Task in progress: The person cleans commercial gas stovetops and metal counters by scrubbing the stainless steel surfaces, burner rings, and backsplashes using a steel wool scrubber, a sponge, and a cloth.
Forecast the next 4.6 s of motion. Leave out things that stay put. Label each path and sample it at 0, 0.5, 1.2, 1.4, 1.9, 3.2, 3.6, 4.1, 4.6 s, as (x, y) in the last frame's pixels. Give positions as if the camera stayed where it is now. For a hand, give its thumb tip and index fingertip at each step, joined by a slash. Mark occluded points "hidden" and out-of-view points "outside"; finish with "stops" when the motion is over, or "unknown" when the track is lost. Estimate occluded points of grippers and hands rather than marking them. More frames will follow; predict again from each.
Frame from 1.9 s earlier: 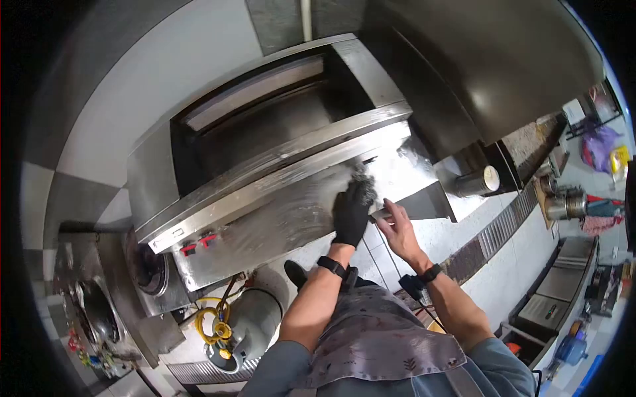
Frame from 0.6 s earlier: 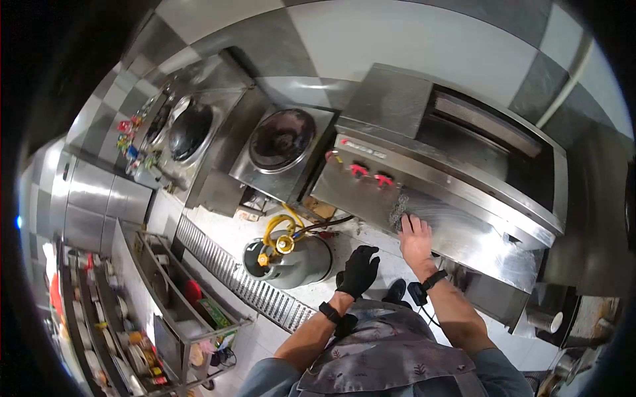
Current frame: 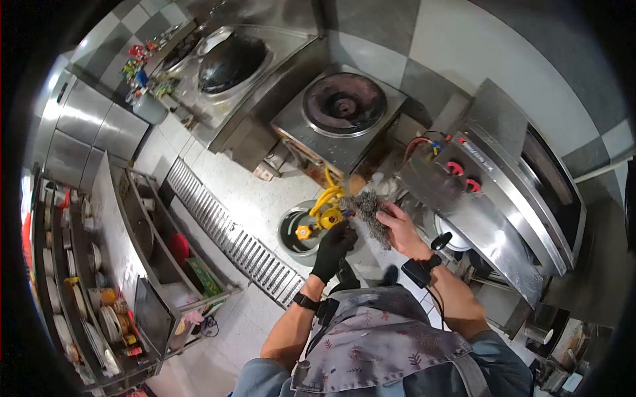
steel wool scrubber: (369, 212) (268, 226) (164, 224) (146, 202) (137, 122) (209, 44) (201, 44) (172, 64) (188, 80)
left hand: (353, 237)/(349, 224) (260, 265)/(263, 258) (161, 225)/(167, 219) (150, 206)/(150, 198) (138, 133)/(139, 126) (170, 79)/(174, 77) (168, 76)/(171, 74) (166, 74)/(173, 71) (185, 82)/(192, 81)
right hand: (379, 213)/(375, 201) (279, 230)/(270, 216) (169, 231)/(163, 215) (148, 206)/(148, 194) (137, 126)/(137, 115) (209, 44)/(211, 45) (199, 45)/(205, 39) (172, 67)/(176, 60) (180, 88)/(189, 77)

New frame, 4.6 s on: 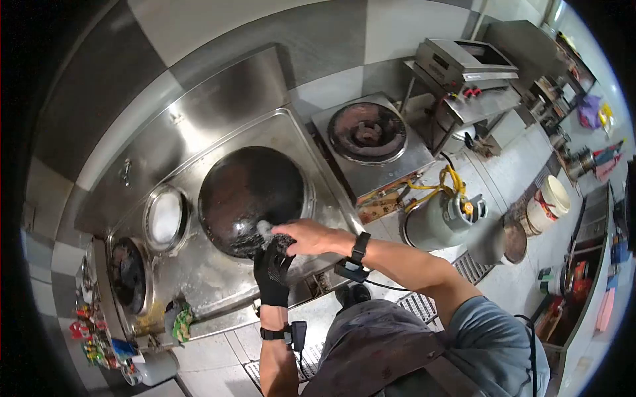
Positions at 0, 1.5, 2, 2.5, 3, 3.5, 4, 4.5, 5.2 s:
steel wool scrubber: (275, 241) (412, 144) (429, 149) (425, 143) (408, 115) (399, 107) (394, 97) (385, 94) (395, 102)
left hand: (267, 251)/(273, 240) (375, 177)/(356, 171) (377, 181)/(358, 170) (377, 182)/(360, 170) (377, 183)/(358, 169) stops
right hand: (290, 255)/(275, 233) (416, 154)/(412, 142) (431, 159)/(428, 148) (428, 150)/(428, 140) (410, 117)/(407, 111) (402, 112)/(398, 106) (397, 102)/(392, 94) (387, 99)/(387, 92) (399, 107)/(396, 103)

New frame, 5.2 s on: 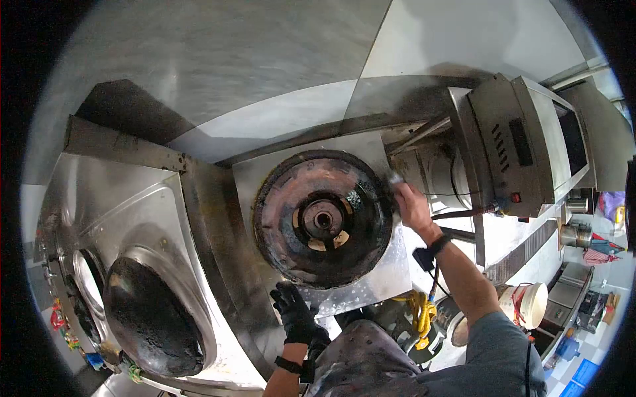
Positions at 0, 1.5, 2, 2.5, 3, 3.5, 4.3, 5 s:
steel wool scrubber: (395, 183) (388, 176) (283, 146) (361, 136) (234, 236) (227, 202) (236, 182) (270, 313)
right hand: (397, 196)/(395, 186) (395, 187)/(391, 180) (301, 150)/(289, 152) (371, 139)/(364, 132) (241, 233)/(240, 235) (235, 198)/(228, 196) (239, 196)/(236, 188) (279, 319)/(275, 313)

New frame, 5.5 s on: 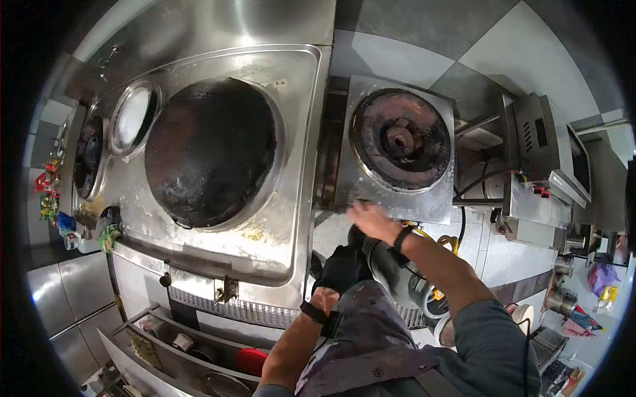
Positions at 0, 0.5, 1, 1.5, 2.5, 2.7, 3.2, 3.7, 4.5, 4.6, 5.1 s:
steel wool scrubber: (355, 205) (325, 194) (284, 250) (292, 192) (292, 167) (283, 254) (273, 266) (220, 251) (211, 261) (198, 265) (198, 271)
left hand: (355, 264)/(352, 259) (339, 285)/(336, 268) (278, 293)/(273, 285) (301, 265)/(293, 257) (304, 259)/(294, 250) (285, 292)/(283, 285) (272, 318)/(270, 310) (271, 318)/(267, 309) (263, 314)/(259, 305) (263, 315)/(259, 305) (257, 318)/(256, 310)
right hand: (356, 217)/(356, 211) (342, 196)/(344, 166) (301, 263)/(287, 250) (304, 207)/(294, 193) (307, 180)/(299, 168) (301, 262)/(289, 251) (292, 264)/(280, 257) (241, 255)/(231, 248) (234, 256)/(224, 256) (222, 259)/(212, 259) (221, 262)/(218, 263)

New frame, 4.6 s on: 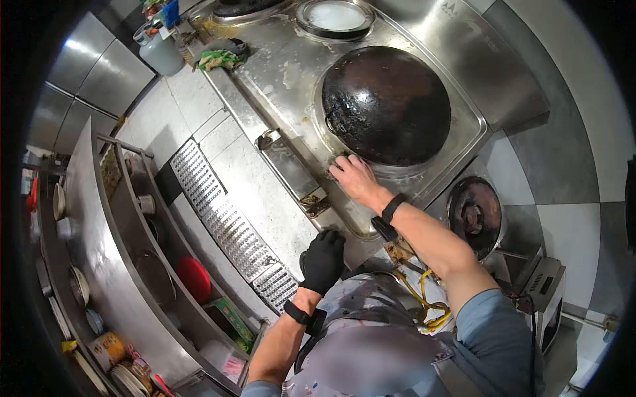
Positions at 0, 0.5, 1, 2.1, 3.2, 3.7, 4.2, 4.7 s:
steel wool scrubber: (338, 165) (339, 167) (346, 166) (340, 161) (297, 71) (250, 85) (252, 80) (252, 80)
gray cloth: (223, 48) (223, 48) (223, 48) (223, 48) (223, 48) (228, 56) (232, 17) outside
left hand: (341, 249)/(344, 238) (339, 247)/(342, 240) (338, 253)/(342, 242) (278, 256)/(284, 251) (190, 142)/(193, 137) (215, 48)/(216, 42) outside outside
right hand: (347, 180)/(338, 172) (345, 182)/(341, 179) (348, 183)/(345, 180) (335, 173)/(335, 169) (286, 72)/(287, 71) (245, 69)/(247, 66) (233, 7)/outside outside

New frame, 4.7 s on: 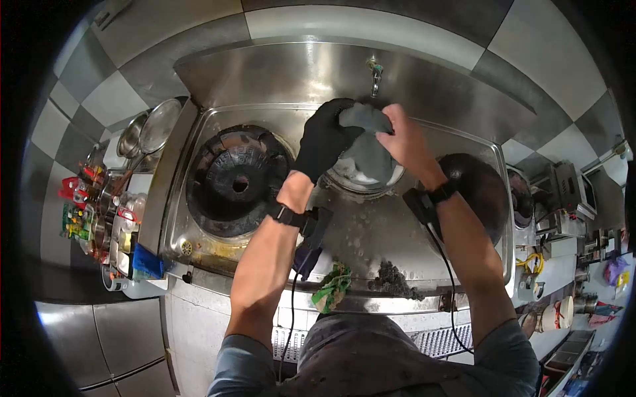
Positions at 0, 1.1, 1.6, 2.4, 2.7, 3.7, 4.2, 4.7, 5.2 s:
gray cloth: (367, 142) (367, 137) (362, 155) (359, 157) (354, 151) (437, 111) (498, 122) (544, 163) (542, 231)
left hand: (359, 131)/(352, 108) (324, 232)/(319, 222) (312, 250)/(315, 243) (314, 259)/(317, 249) (309, 265)/(310, 254) (349, 254)/(346, 245) (400, 253)/(398, 245) (429, 259)/(429, 251) (435, 272)/(437, 263)
right hand: (377, 137)/(384, 113) (395, 108)/(397, 106) (356, 164)/(350, 152) (373, 173)/(374, 174) (367, 122)/(367, 121) (466, 75)/(469, 75) (525, 97)/(524, 96) (566, 150)/(563, 156) (568, 213)/(567, 225)

